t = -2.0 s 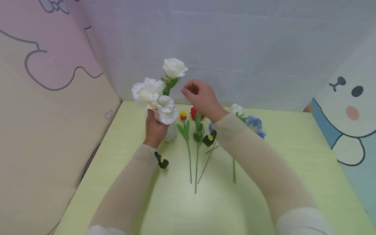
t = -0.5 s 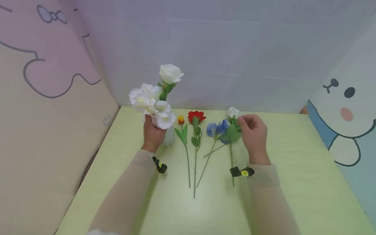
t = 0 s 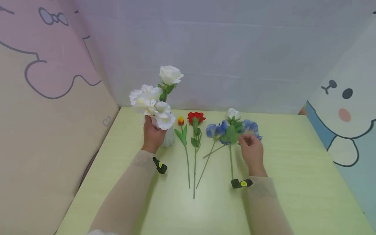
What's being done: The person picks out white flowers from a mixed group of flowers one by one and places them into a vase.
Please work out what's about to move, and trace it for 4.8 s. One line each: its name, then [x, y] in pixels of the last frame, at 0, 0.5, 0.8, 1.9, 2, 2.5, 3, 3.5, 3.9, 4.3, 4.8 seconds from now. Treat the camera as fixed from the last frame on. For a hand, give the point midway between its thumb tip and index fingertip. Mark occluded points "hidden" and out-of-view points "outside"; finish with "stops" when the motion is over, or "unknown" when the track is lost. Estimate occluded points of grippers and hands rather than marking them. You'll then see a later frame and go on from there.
white rose with long leafy stem: [232, 134] [232, 134] [232, 134] [236, 131] [237, 129] [237, 119] [234, 114] [233, 112] [231, 100] [231, 85] [233, 74]
right hand: [239, 137] [231, 147] [231, 149] [232, 147] [233, 145] [231, 136] [224, 134] [217, 130] [213, 118] [209, 103] [207, 90]

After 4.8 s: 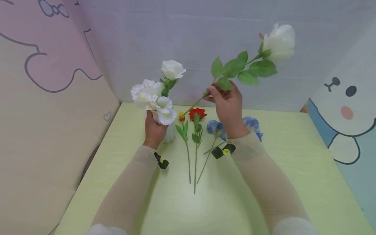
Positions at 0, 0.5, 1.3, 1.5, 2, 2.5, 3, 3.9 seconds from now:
white rose with long leafy stem: [237, 70] [241, 64] [228, 61] [223, 61] [207, 63] [191, 73] [183, 80] [181, 83]
right hand: [210, 86] [214, 77] [200, 75] [197, 75] [186, 79] [173, 90] [168, 92] [173, 92]

